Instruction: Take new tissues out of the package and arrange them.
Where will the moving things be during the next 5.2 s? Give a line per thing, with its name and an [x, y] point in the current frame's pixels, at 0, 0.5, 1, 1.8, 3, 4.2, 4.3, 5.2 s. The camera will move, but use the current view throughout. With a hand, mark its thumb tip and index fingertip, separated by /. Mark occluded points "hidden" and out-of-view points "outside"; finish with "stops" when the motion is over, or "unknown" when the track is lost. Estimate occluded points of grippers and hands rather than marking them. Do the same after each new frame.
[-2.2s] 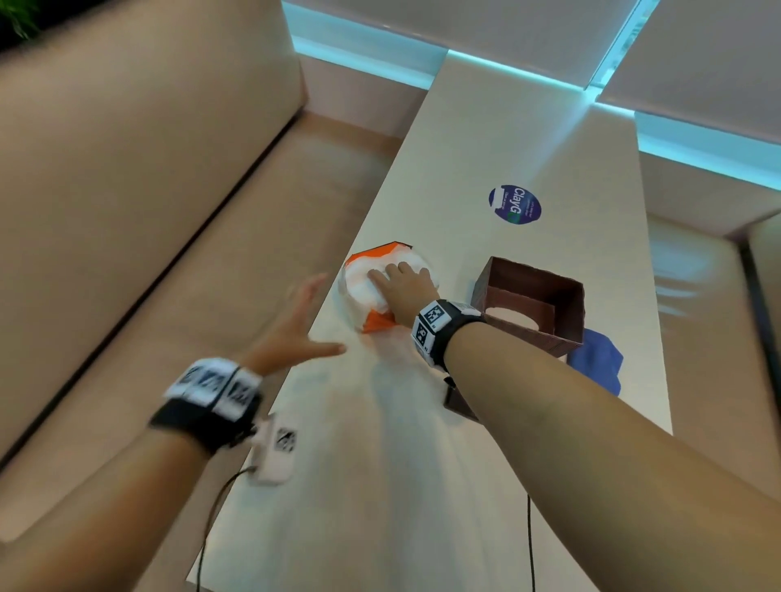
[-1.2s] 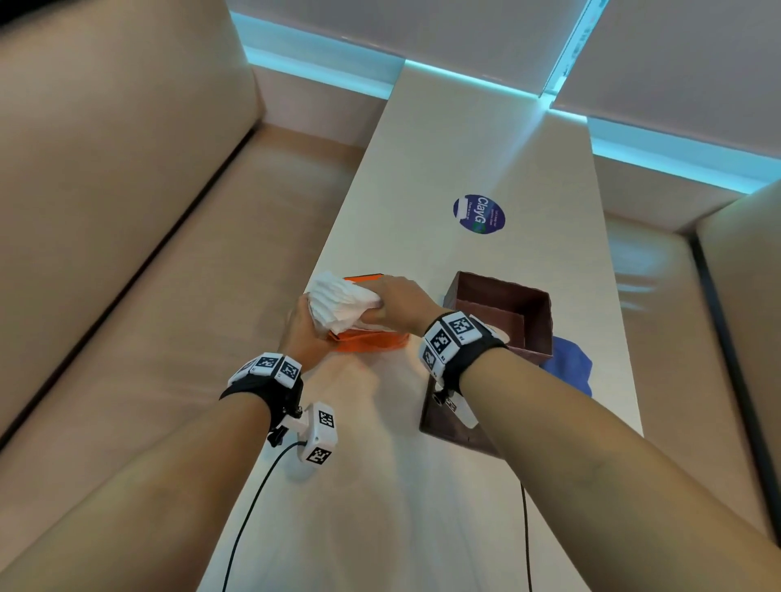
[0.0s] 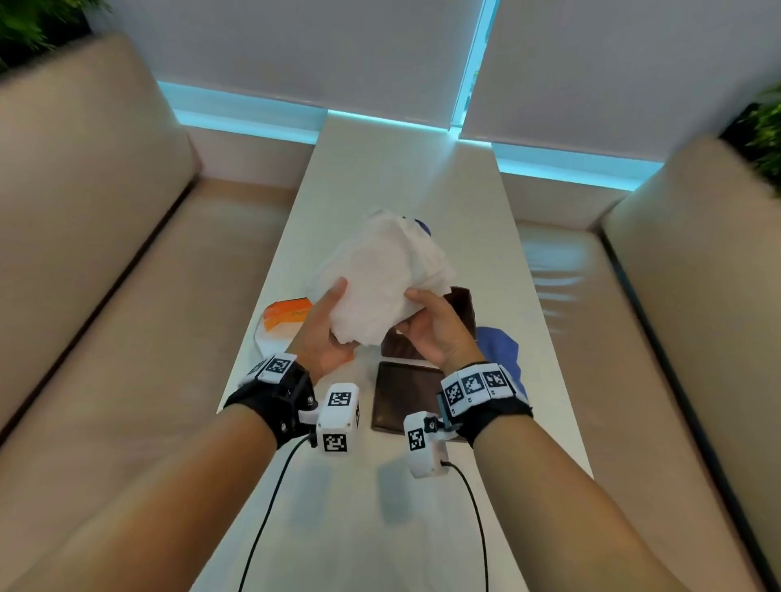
stack of white tissues: [381, 276] [407, 323] [403, 291] [387, 304] [384, 316] [374, 322] [370, 327] [369, 328]
left hand: [356, 278]/[368, 284] [394, 330]/[402, 306] [346, 263]/[384, 253] [374, 288]/[393, 281] [363, 310]/[387, 300] [340, 310]/[381, 297] [374, 319]/[387, 306] [341, 297]/[357, 299]
right hand: [402, 290]/[400, 269] [432, 313]/[428, 304] [408, 328]/[439, 285] [393, 332]/[423, 277] [372, 326]/[384, 312] [376, 302]/[385, 294] [370, 304]/[381, 306] [373, 328]/[412, 284]

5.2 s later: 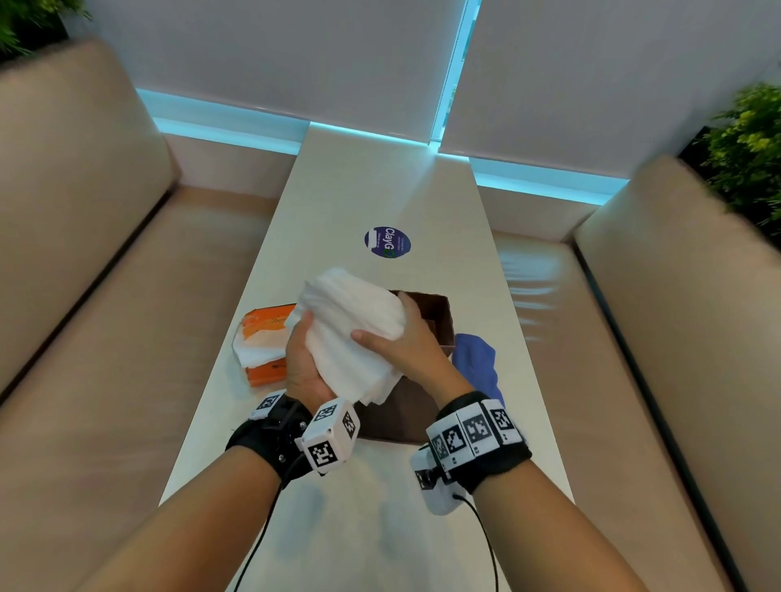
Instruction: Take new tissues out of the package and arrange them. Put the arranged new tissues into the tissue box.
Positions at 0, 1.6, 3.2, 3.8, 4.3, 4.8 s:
stack of white tissues: [348, 333] [417, 305] hidden hidden [416, 324] [416, 324]
left hand: [320, 303]/[336, 306] [384, 287]/[373, 279] unknown
right hand: [351, 333]/[390, 291] [439, 293]/[450, 290] unknown

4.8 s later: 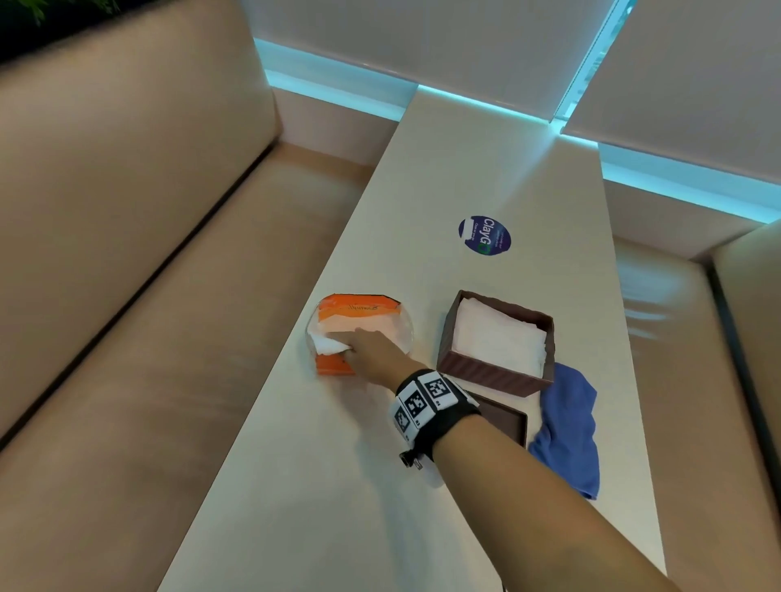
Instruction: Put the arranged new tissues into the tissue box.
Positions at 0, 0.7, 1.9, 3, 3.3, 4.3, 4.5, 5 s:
stack of white tissues: hidden hidden hidden [379, 296] [408, 304] [455, 305] [448, 313] [454, 317]
orange plastic tissue package: [359, 332] [359, 332] hidden [390, 373] stops

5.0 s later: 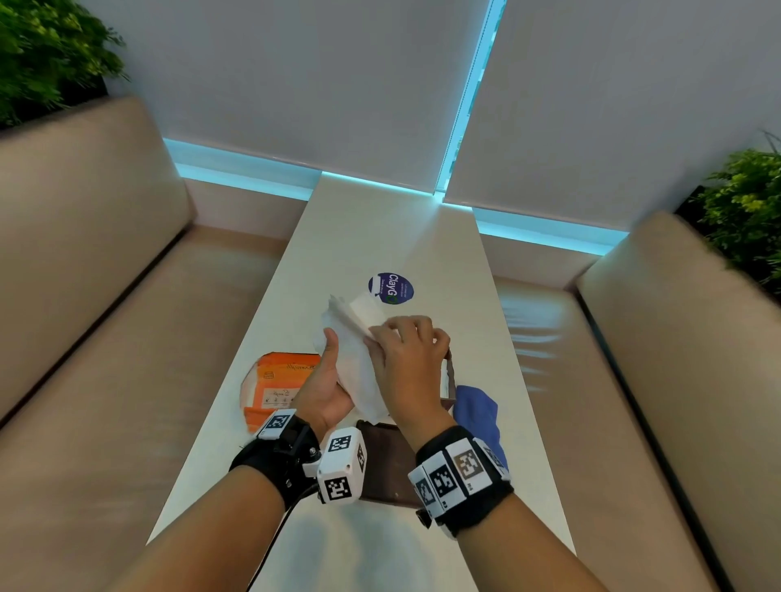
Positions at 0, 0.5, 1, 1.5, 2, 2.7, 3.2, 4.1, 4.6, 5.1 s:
stack of white tissues: [358, 354] [356, 357] [361, 358] [359, 354] [355, 351] [389, 361] [410, 362] [406, 365] [406, 362] hidden
left hand: [328, 327]/[372, 333] [342, 332]/[368, 336] [335, 328]/[377, 337] [348, 335]/[371, 336] [342, 333]/[365, 337] [360, 331]/[363, 327] [381, 356]/[384, 337] [388, 370]/[394, 358] [400, 377]/[396, 365] unknown
right hand: [372, 337]/[371, 339] [371, 336]/[380, 330] [374, 335]/[381, 342] [383, 323]/[393, 313] [376, 368]/[388, 328] [400, 347]/[408, 338] [435, 348]/[457, 334] [412, 374]/[415, 348] [413, 376]/[405, 355] unknown

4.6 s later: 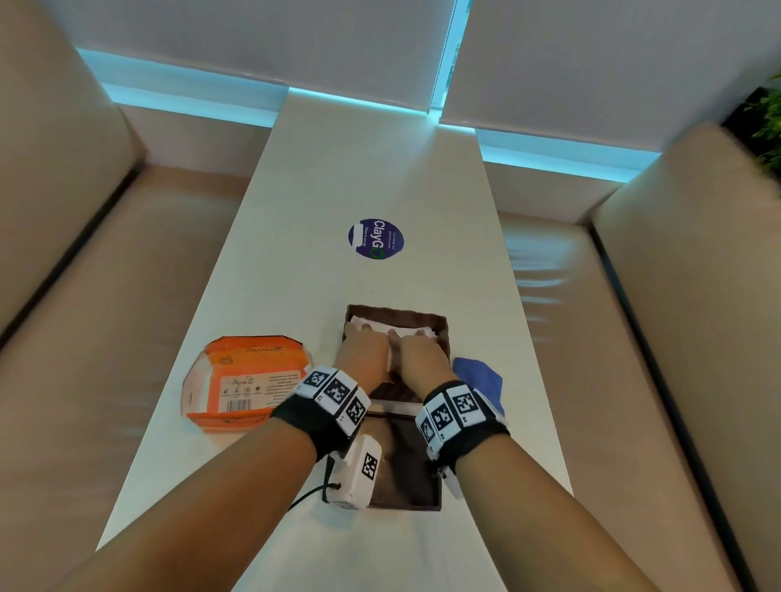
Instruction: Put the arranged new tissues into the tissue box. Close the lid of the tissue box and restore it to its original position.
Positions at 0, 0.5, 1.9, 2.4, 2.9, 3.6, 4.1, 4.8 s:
stack of white tissues: [393, 337] hidden [387, 400] [387, 400] [387, 400] hidden hidden hidden
flat dark brown tissue box lid: [393, 463] [393, 463] hidden hidden hidden hidden hidden [397, 340]

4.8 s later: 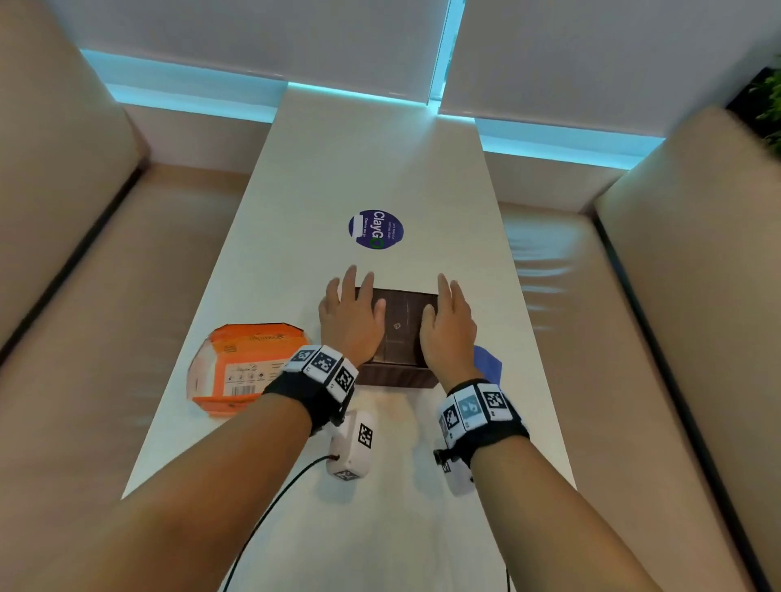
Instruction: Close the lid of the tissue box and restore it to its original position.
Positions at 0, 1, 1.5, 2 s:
left hand: [381, 300]/[369, 271] [357, 290]/[341, 286] unknown
right hand: [433, 304]/[444, 275] [419, 306]/[440, 288] [436, 286]/[439, 307] [431, 290]/[430, 295]

